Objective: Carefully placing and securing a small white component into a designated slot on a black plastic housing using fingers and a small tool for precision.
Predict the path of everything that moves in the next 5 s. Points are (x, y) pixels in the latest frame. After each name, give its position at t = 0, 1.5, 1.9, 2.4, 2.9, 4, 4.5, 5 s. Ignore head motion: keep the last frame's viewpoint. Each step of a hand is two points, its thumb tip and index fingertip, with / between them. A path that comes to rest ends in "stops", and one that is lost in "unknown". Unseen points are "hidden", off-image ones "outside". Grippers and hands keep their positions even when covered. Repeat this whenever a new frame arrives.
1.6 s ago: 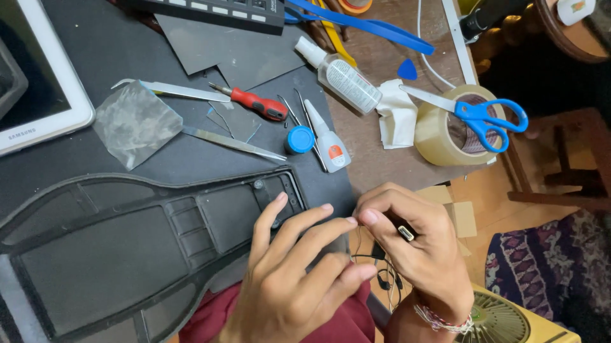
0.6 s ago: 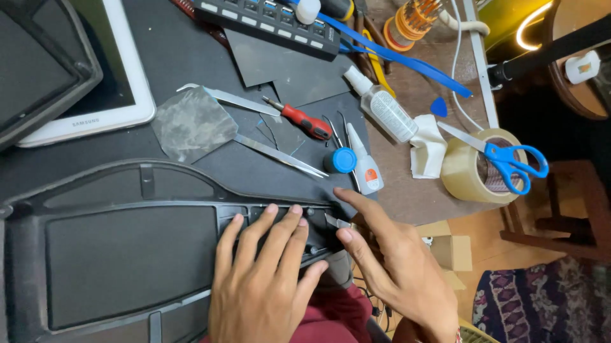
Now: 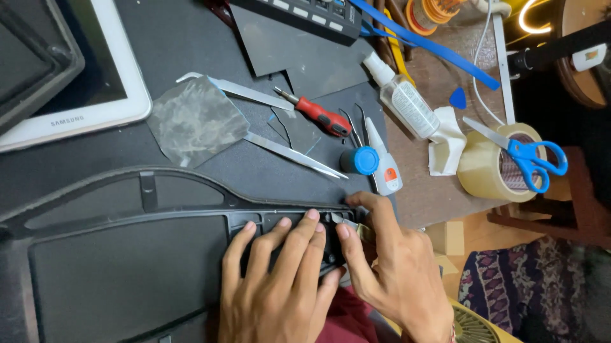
black plastic housing: (148, 267) (154, 247) (155, 238) (157, 230) (170, 233) (262, 270) (262, 270) (232, 277)
small metal utility knife: (357, 228) (329, 224) (332, 211) (330, 218) (338, 217) (457, 254) (446, 250) (400, 246)
left hand: (335, 253)/(322, 228) (319, 230)/(319, 226) (315, 227)/(318, 220) (321, 226)/(317, 217) (347, 239)/(323, 218) (465, 250)/(420, 263) (427, 249)/(456, 219) (387, 262)/(378, 218)
right hand: (344, 228)/(351, 205) (330, 230)/(339, 182) (334, 222)/(341, 179) (329, 229)/(338, 182) (345, 227)/(343, 182) (466, 264)/(438, 253) (461, 253)/(425, 259) (406, 244)/(423, 274)

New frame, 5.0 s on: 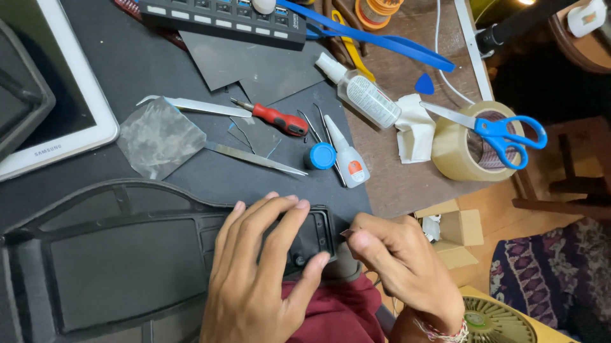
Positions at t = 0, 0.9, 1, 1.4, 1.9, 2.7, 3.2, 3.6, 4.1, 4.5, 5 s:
black plastic housing: (148, 267) (119, 255) (119, 256) (117, 252) (106, 256) (106, 259) (110, 267) (109, 269) (101, 269) (96, 264) (100, 260)
small metal utility knife: (350, 234) (312, 232) (309, 234) (301, 231) (303, 230) (301, 235) (308, 237) (310, 234) (306, 243) (302, 236) (298, 233)
left hand: (321, 248)/(308, 207) (291, 241)/(278, 224) (286, 240)/(275, 227) (281, 232)/(275, 224) (278, 237)/(262, 223) (278, 238)/(262, 225) (285, 243)/(266, 227) (287, 246)/(267, 229) (272, 239)/(259, 229) (274, 237)/(256, 224) (274, 239)/(257, 224)
right hand: (354, 231)/(377, 260) (296, 230)/(299, 228) (294, 231)/(297, 228) (286, 227)/(289, 225) (288, 222)/(293, 224) (286, 231)/(288, 231) (288, 235)/(294, 233) (290, 232)/(295, 233) (284, 237)/(290, 242) (284, 230)/(289, 234) (277, 225)/(282, 229)

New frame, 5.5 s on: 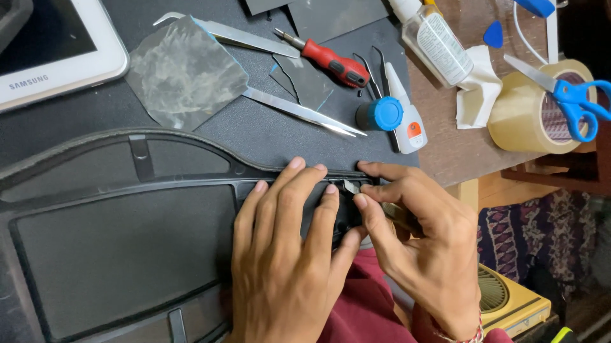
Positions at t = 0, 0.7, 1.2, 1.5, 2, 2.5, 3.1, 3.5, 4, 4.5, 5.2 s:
black plastic housing: (153, 242) (153, 242) (158, 241) (160, 240) (158, 245) (160, 245) (162, 247) stops
small metal utility knife: (386, 209) (388, 208) (394, 209) (392, 208) (388, 206) (394, 211) (396, 213) (397, 206) (400, 213) stops
left hand: (357, 215)/(334, 195) (363, 214)/(336, 194) (365, 212)/(339, 193) (363, 213)/(339, 195) (360, 216)/(341, 196) (366, 216)/(343, 194) (366, 216)/(345, 195) (369, 220)/(346, 196) (368, 218)/(344, 197) (371, 219)/(347, 198) (369, 223)/(348, 196)
right hand: (360, 197)/(367, 203) (360, 199)/(366, 207) (365, 202)/(371, 211) (365, 202)/(370, 207) (364, 195)/(366, 199) (366, 199)/(370, 207) (368, 200)/(371, 204) (374, 192)/(377, 200) (369, 200)/(375, 209) stops

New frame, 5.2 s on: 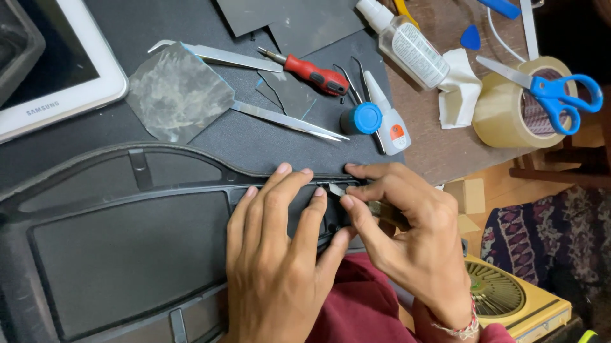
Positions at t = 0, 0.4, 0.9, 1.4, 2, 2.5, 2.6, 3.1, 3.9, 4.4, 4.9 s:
black plastic housing: (156, 248) (153, 249) (146, 249) (143, 254) (146, 248) (154, 249) (157, 247) (159, 243) (157, 255) stops
small metal utility knife: (375, 207) (374, 204) (365, 210) (366, 213) (364, 212) (368, 215) (369, 214) (368, 214) (370, 220) stops
left hand: (346, 221)/(323, 196) (347, 222)/(321, 197) (339, 216)/(316, 197) (342, 227)/(313, 196) (338, 217)/(314, 195) (337, 215)/(320, 197) (339, 213)/(322, 196) (343, 215)/(325, 197) (334, 214)/(327, 199) (337, 217)/(324, 200) (338, 217)/(325, 200)
right hand: (346, 198)/(352, 206) (349, 194)/(353, 198) (341, 201)/(348, 203) (340, 201)/(346, 205) (337, 199)/(344, 202) (341, 203)/(348, 208) (343, 200)/(352, 206) (343, 202)/(350, 207) (344, 207)/(353, 209) (347, 208)/(357, 214) (348, 210)/(356, 212)

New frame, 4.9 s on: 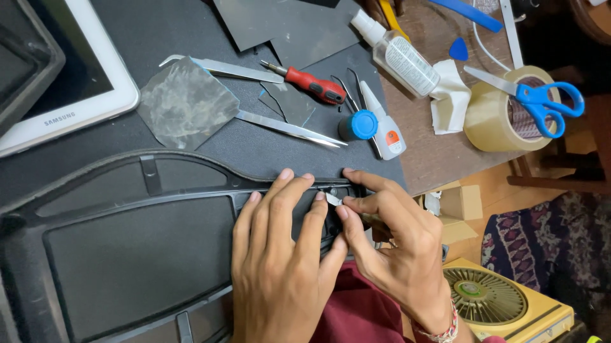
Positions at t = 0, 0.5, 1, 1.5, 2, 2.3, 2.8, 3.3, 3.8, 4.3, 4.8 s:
black plastic housing: (165, 252) (165, 253) (165, 252) (182, 250) (237, 253) (237, 253) (237, 253) (200, 248) (184, 232) (180, 244) (176, 253)
small metal utility knife: (369, 218) (368, 208) (375, 208) (400, 222) (485, 240) (507, 226) (501, 223) (399, 213) (381, 205) (380, 210) (375, 212)
left hand: (337, 216)/(324, 200) (339, 219)/(324, 200) (348, 222)/(324, 201) (366, 223)/(345, 196) (458, 222)/(454, 233) (480, 198)/(467, 225) (434, 219)/(470, 208) (374, 221)/(350, 217) (360, 210)/(337, 213) (352, 216)/(332, 204) (349, 222)/(331, 212)
right hand: (346, 209)/(353, 211) (343, 199)/(347, 200) (347, 196)/(350, 197) (373, 217)/(379, 219) (463, 239)/(459, 240) (490, 222)/(483, 223) (480, 216)/(473, 218) (379, 214)/(378, 208) (358, 200)/(363, 205) (353, 212)/(362, 212) (353, 208)/(359, 209)

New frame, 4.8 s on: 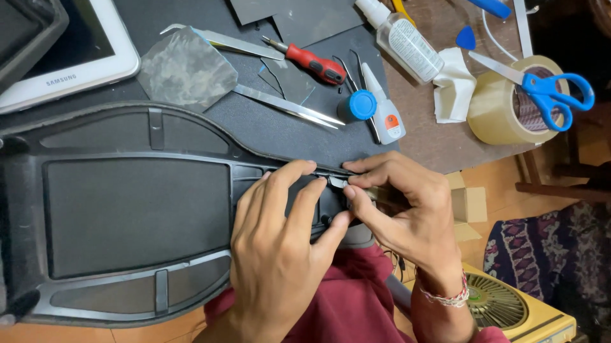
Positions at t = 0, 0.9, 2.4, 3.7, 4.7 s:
black plastic housing: (167, 213) (171, 214) (165, 220) (157, 205) (158, 204)
small metal utility knife: (370, 192) (367, 207) (370, 207) (367, 193) (367, 198)
left hand: (343, 201)/(325, 188) (332, 196)/(325, 187) (340, 195)/(323, 189) (333, 191)/(317, 182) (333, 191)/(318, 182)
right hand: (348, 187)/(354, 190) (341, 194)/(341, 188) (339, 193)/(341, 194) (335, 182)/(333, 186) (335, 187)/(334, 190)

